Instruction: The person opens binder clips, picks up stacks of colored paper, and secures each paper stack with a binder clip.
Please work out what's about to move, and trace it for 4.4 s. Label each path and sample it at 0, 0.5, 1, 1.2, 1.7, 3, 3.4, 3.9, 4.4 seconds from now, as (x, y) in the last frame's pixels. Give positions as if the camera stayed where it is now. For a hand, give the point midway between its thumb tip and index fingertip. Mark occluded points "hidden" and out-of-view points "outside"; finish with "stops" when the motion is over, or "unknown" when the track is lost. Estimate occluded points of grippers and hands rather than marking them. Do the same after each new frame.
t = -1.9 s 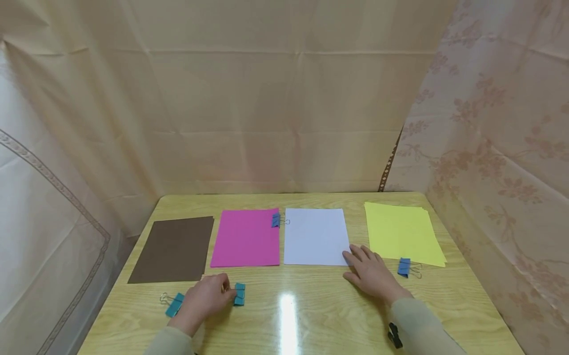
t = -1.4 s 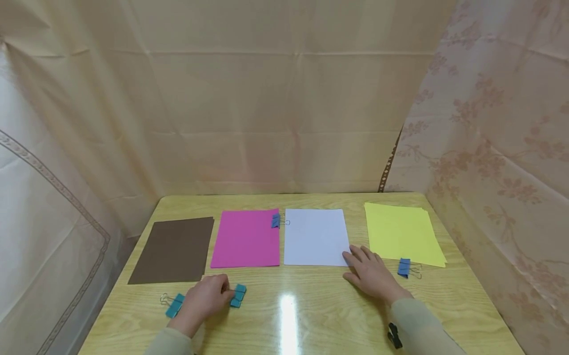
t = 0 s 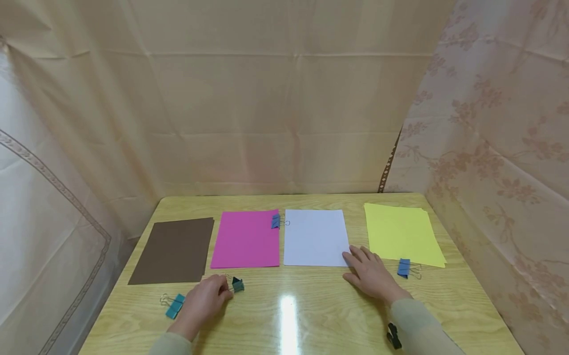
left hand: (230, 294) (236, 297) (234, 288) (232, 280) (231, 283) (231, 291) stops

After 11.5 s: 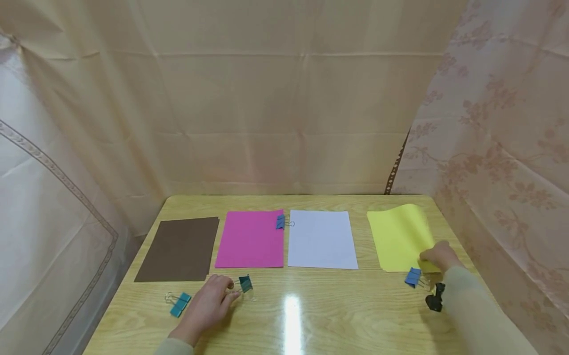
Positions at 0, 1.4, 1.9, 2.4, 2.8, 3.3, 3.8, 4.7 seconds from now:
yellow paper stack: hidden hidden hidden (400, 239) (400, 228) (401, 211) (383, 207) hidden

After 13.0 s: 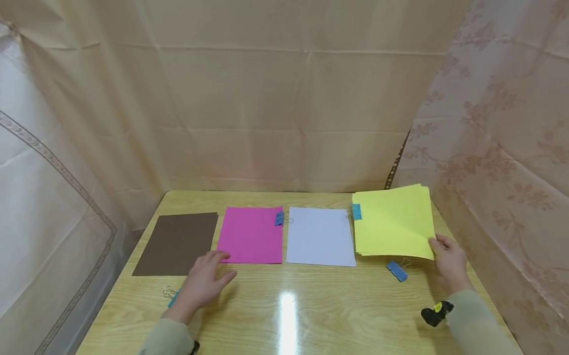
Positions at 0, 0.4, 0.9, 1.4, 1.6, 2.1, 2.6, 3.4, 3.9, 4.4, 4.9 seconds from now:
teal binder clip: (357, 212) (360, 213) (363, 220) stops
yellow paper stack: (394, 223) (397, 226) (399, 234) stops
left hand: (234, 263) (224, 263) (225, 258) (234, 253) (237, 252) (243, 253) (247, 259) (247, 264) stops
right hand: (430, 235) (433, 238) (440, 240) (440, 241) (441, 241) (437, 241) (419, 242) (408, 255) (404, 262) (404, 269) (407, 275)

